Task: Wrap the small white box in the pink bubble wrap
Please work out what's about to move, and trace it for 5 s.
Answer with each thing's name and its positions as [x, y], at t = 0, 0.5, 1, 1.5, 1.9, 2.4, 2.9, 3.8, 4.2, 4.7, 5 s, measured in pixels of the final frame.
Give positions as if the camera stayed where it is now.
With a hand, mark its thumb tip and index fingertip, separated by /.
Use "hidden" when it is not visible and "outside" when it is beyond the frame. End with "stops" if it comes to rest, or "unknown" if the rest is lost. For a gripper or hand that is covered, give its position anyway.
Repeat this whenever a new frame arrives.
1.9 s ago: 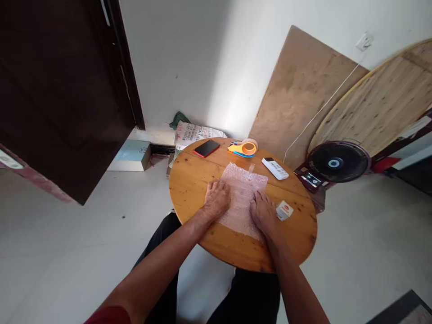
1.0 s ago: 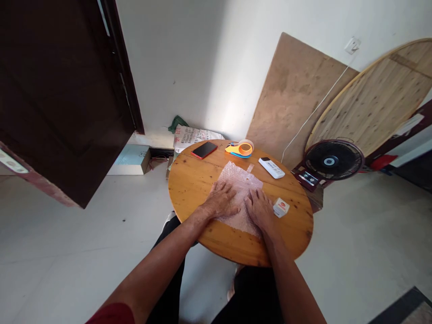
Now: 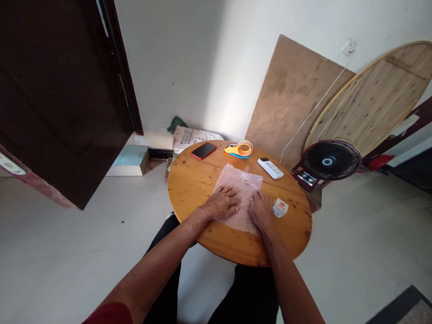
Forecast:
small white box: [280, 208] [280, 208] [278, 208] [233, 188] [242, 194] stops
left hand: [238, 211]/[242, 202] [240, 219]/[242, 202] [240, 223]/[242, 203] [239, 221]/[246, 198] [227, 196]/[231, 196] [227, 196]/[229, 195] [227, 195]/[229, 195] [223, 193]/[228, 185] [225, 219]/[228, 217] [228, 221]/[226, 223] [230, 212]/[229, 214]
right hand: [254, 200]/[254, 193] [254, 199]/[251, 190] [279, 210]/[282, 201] [234, 193]/[234, 182] [240, 200]/[242, 188] [240, 204]/[241, 190] [240, 204]/[241, 190] [241, 203]/[241, 190] [241, 204]/[243, 188] [247, 197]/[247, 186] [252, 193]/[249, 185]

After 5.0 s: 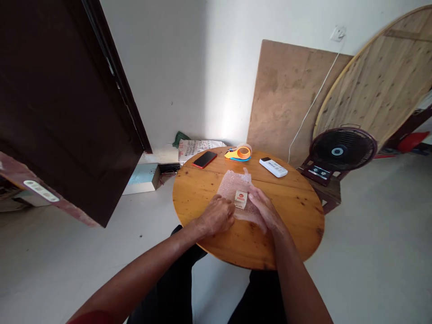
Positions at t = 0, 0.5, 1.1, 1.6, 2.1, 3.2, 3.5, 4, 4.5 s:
pink bubble wrap sheet: [240, 200] [242, 192] [242, 192] [242, 193] [240, 191] [237, 191] [238, 190] [243, 192] [245, 191]
left hand: [231, 215]/[230, 217] [238, 197]/[237, 193] [240, 196]/[237, 195] [239, 196]/[237, 196] [237, 192]/[236, 190] [226, 197]/[221, 189] [231, 195]/[230, 195] [239, 198]/[240, 200] [242, 201]/[242, 204]
right hand: [249, 194]/[248, 187] [247, 198]/[247, 200] [247, 196]/[248, 198] [251, 196]/[253, 199] [241, 200]/[239, 198] [241, 202]/[234, 194] [241, 202]/[234, 196] [243, 203]/[241, 193] [253, 200]/[247, 191]

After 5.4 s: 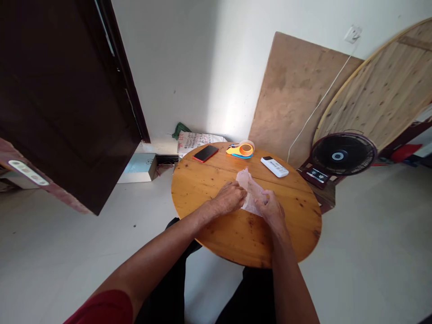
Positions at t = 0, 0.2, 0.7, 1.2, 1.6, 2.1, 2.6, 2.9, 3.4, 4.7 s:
left hand: [243, 199]/[241, 202] [243, 199]/[242, 203] [244, 200]/[243, 203] [243, 200]/[246, 201] [237, 200]/[241, 192] [246, 197]/[242, 196] [240, 197]/[242, 196] [240, 197]/[242, 196] [239, 197]/[243, 190] [239, 198]/[246, 195]
right hand: [257, 199]/[262, 194] [259, 198]/[262, 191] [251, 187]/[261, 178] [250, 187]/[257, 177] [248, 194]/[250, 180] [249, 197]/[249, 177] [250, 178]/[254, 183] [250, 177]/[251, 184] [251, 180]/[248, 181] [247, 178]/[248, 182]

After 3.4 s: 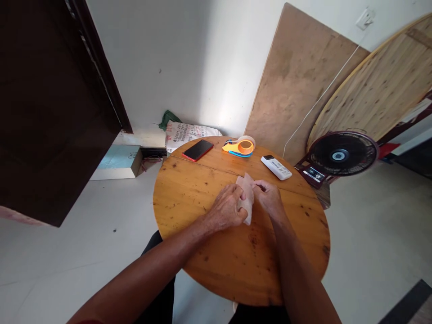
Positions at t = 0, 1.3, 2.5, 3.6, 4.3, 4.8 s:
pink bubble wrap sheet: [246, 198] [246, 196] [247, 195] [245, 208] [242, 217] [239, 217]
left hand: [240, 210]/[245, 201] [240, 211]/[248, 207] [240, 211]/[246, 204] [245, 207]/[242, 196] [234, 214]/[242, 209] [232, 218]/[243, 209]
right hand: [253, 186]/[249, 186] [248, 184]/[249, 188] [252, 185]/[249, 184] [251, 208]/[250, 208] [253, 219]/[246, 220] [249, 224]/[240, 214]

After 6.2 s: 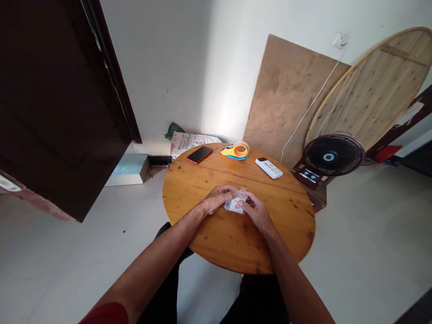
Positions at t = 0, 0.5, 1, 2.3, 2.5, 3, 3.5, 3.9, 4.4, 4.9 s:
right hand: [240, 202]/[238, 194] [241, 201]/[239, 195] [242, 199]/[238, 194] [243, 199]/[239, 196] [244, 198]/[240, 195] [243, 200]/[239, 196] [240, 202]/[240, 193] [240, 202]/[239, 194] [249, 200]/[246, 193] [243, 202]/[238, 196]

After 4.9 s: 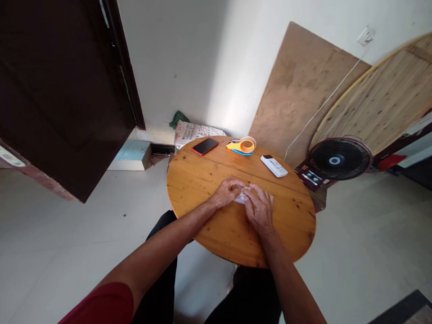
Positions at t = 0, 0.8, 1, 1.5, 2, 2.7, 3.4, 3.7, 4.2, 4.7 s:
left hand: [242, 189]/[244, 188] [246, 191]/[245, 189] [245, 191]/[245, 188] [244, 191]/[246, 187] [247, 191]/[242, 177] [245, 189]/[244, 183] [246, 189]/[244, 186] [246, 189]/[245, 186] [248, 190]/[246, 185] [244, 190]/[243, 181]
right hand: [247, 198]/[243, 191] [254, 197]/[251, 188] [256, 195]/[256, 187] [249, 180]/[247, 178] [248, 184]/[246, 186] [244, 192]/[240, 190] [251, 187]/[248, 188] [250, 185]/[249, 183] stops

